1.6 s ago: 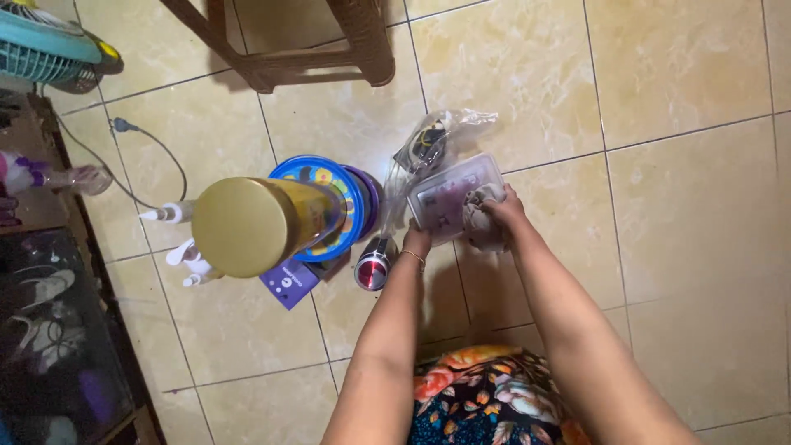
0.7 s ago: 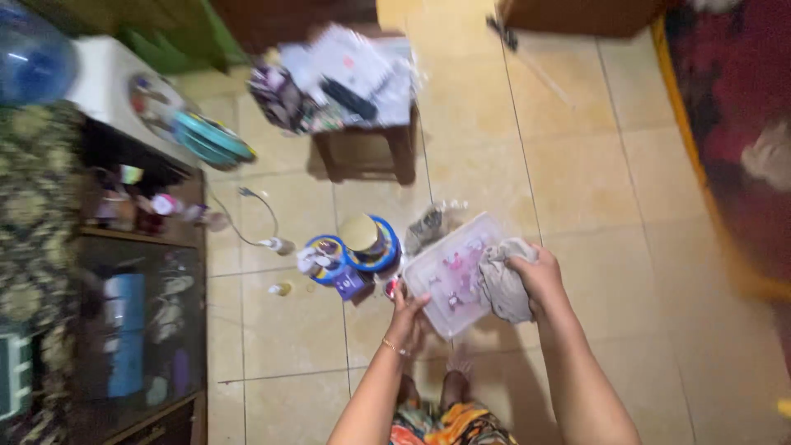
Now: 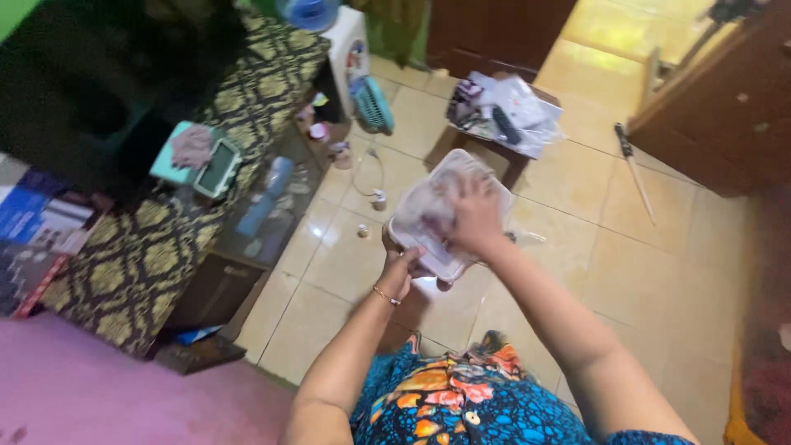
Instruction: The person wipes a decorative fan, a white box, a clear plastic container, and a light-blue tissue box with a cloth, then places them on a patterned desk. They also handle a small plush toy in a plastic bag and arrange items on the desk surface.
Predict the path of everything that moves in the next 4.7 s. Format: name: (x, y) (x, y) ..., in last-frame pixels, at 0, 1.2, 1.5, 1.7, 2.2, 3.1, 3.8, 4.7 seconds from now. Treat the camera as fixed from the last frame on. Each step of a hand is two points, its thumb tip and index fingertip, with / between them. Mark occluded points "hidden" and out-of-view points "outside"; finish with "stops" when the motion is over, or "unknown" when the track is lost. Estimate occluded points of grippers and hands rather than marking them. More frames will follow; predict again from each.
clear plastic container with pink cartoon lid: (450, 216) (297, 234) (273, 237) (270, 230) (265, 226) (238, 243) (224, 229) (199, 224)
light grey wiping cloth: (439, 204) (283, 152) (200, 197) (210, 237) (191, 245) (219, 198) (191, 268) (264, 202)
left hand: (422, 248)/(394, 221) (281, 283)/(267, 265) (266, 275)/(276, 263) (267, 274)/(263, 261) (259, 276)/(235, 268) (239, 288)/(205, 283) (228, 285)/(227, 275) (226, 280)/(199, 274)
right hand: (430, 225)/(434, 188) (287, 161)/(288, 138) (204, 186)/(185, 134) (228, 277)/(196, 235) (210, 269)/(185, 246) (223, 232)/(203, 203) (222, 290)/(208, 269) (250, 200)/(233, 207)

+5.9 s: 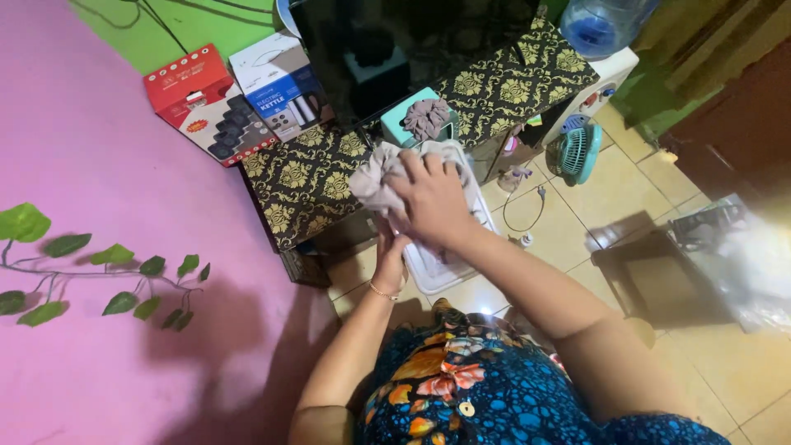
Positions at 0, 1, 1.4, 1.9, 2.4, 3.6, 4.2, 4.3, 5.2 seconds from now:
clear plastic container with pink cartoon lid: (445, 222) (384, 185) (400, 179) (430, 200) (440, 175) (420, 175) (418, 161) (412, 164) (435, 224)
light grey wiping cloth: (386, 179) (449, 153) (444, 192) (476, 157) (497, 168) (501, 176) (481, 205) (462, 218) (494, 173)
left hand: (409, 238)/(388, 205) (359, 204)/(374, 191) (373, 198)/(396, 186) (393, 209)/(407, 202) (342, 212)/(344, 186) (369, 209)/(379, 199) (415, 202)/(410, 188) (413, 195)/(423, 187) (402, 237)/(415, 222)
right hand: (387, 206)/(389, 179) (448, 190)/(454, 153) (440, 216)/(449, 181) (472, 152)/(461, 143) (492, 156)/(497, 171) (489, 147)/(474, 150) (477, 204)/(470, 205) (451, 224)/(448, 214) (473, 136)/(454, 143)

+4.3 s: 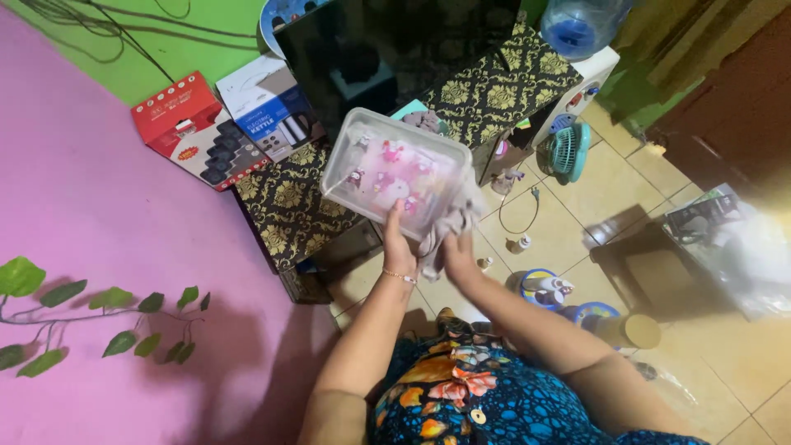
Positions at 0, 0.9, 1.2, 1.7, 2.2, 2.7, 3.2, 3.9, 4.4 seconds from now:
clear plastic container with pink cartoon lid: (395, 174) (423, 231) (381, 209) (312, 185) (263, 141) (241, 89) (247, 79) (236, 68) (231, 53)
light grey wiping cloth: (452, 222) (481, 176) (450, 207) (425, 199) (372, 169) (351, 159) (343, 149) (358, 151) (423, 142)
left hand: (400, 204)/(411, 195) (392, 247)/(405, 231) (351, 225)/(365, 209) (305, 207)/(298, 206) (269, 167)/(288, 166) (259, 106)/(273, 110) (269, 90)/(270, 93) (257, 96)/(269, 100) (302, 109)/(312, 118)
right hand: (442, 230)/(439, 220) (456, 142)/(439, 149) (434, 181)/(423, 184) (423, 174)/(412, 176) (366, 151)/(360, 155) (340, 141)/(345, 146) (338, 133)/(342, 140) (356, 134)/(366, 149) (427, 126)/(429, 132)

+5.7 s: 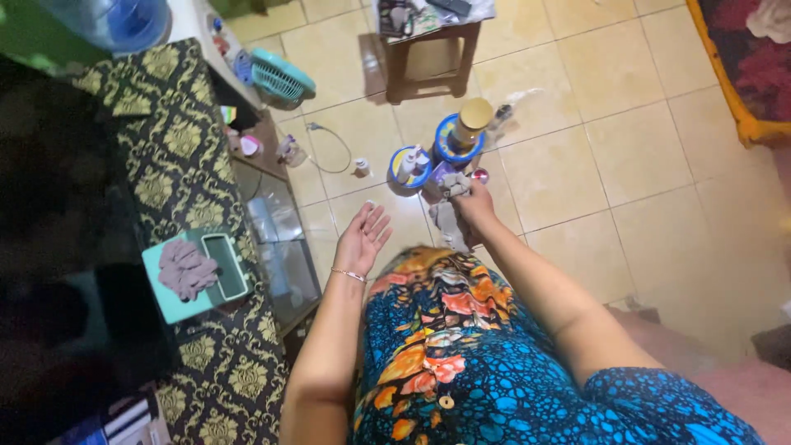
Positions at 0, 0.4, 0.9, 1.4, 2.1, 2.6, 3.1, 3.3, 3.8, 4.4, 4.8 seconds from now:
light grey wiping cloth: (451, 213) (518, 201) (541, 150) (532, 137) (567, 82) (606, 14) (498, 92) (441, 143) outside outside (128, 373)
small plush bear in clear plastic bag: (504, 116) (504, 116) (504, 116) (510, 111) (547, 92) (576, 55) (408, 165) (370, 227) (274, 384) outside (170, 436)
left hand: (364, 212)/(372, 202) (429, 182)/(433, 176) (495, 142)/(490, 139) (499, 138)/(495, 131) (509, 151)/(501, 142) (506, 176)/(480, 154) (430, 219)/(396, 195) (416, 283)/(356, 258) (371, 363)/(312, 354) (292, 419)/(265, 402) outside
right hand: (453, 196)/(455, 188) (515, 175)/(545, 138) (536, 143)/(531, 119) (520, 141)/(512, 110) (569, 81)/(565, 77) (608, 9)/outside (462, 89)/(451, 38) (378, 128)/(365, 60) outside outside (77, 389)/(58, 363)

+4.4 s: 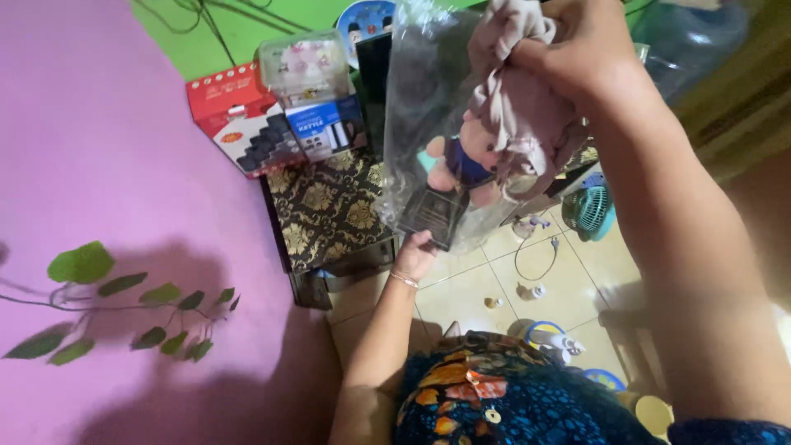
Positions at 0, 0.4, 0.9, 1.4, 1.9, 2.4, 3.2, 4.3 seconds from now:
light grey wiping cloth: (519, 96) (476, 114) (436, 172) (372, 158) (374, 169) (347, 136) (377, 138) (412, 151)
small plush bear in clear plastic bag: (457, 155) (407, 154) (370, 189) (360, 182) stops
left hand: (428, 231)/(430, 210) (363, 207)/(370, 200) (333, 205)/(338, 209) (331, 181)/(323, 186) (334, 177)/(327, 179) (322, 173)/(293, 168) (325, 170)/(304, 166) (316, 177)/(316, 159)
right hand: (505, 47)/(517, 23) (474, 88)/(486, 74) (432, 155)/(440, 148) (374, 150)/(372, 142) (389, 181)/(377, 163) (350, 157)/(335, 133) (373, 163)/(361, 145) (423, 160)/(424, 158)

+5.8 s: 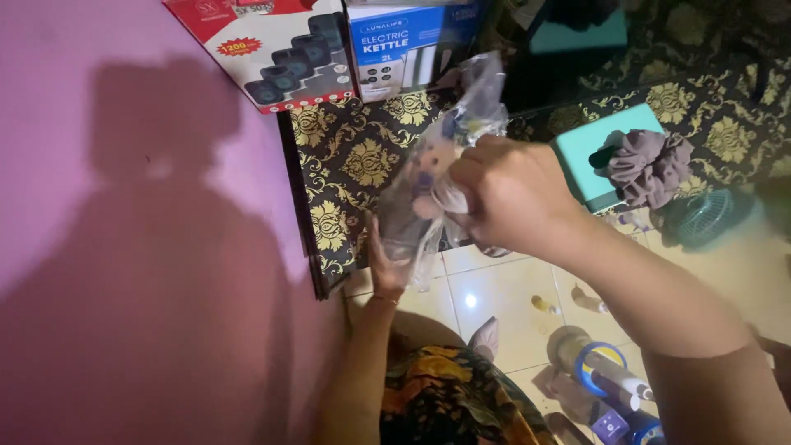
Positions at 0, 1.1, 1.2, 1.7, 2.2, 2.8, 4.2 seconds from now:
light grey wiping cloth: (460, 204) (492, 197) (480, 207) (490, 223) (408, 206) (511, 188) (440, 167)
small plush bear in clear plastic bag: (430, 173) (403, 186) (401, 185) (405, 184) (397, 197) (412, 197) (416, 223)
left hand: (412, 244)/(361, 206) (344, 210)/(340, 205) (343, 216)/(344, 216) (354, 237)/(340, 228) (352, 207)/(330, 197) (365, 211)/(337, 198) (366, 209)/(350, 194)
right hand: (460, 209)/(465, 188) (492, 188)/(492, 173) (475, 203)/(465, 183) (495, 249)/(490, 214) (381, 253)/(376, 200) (510, 201)/(519, 171) (460, 184)/(441, 176)

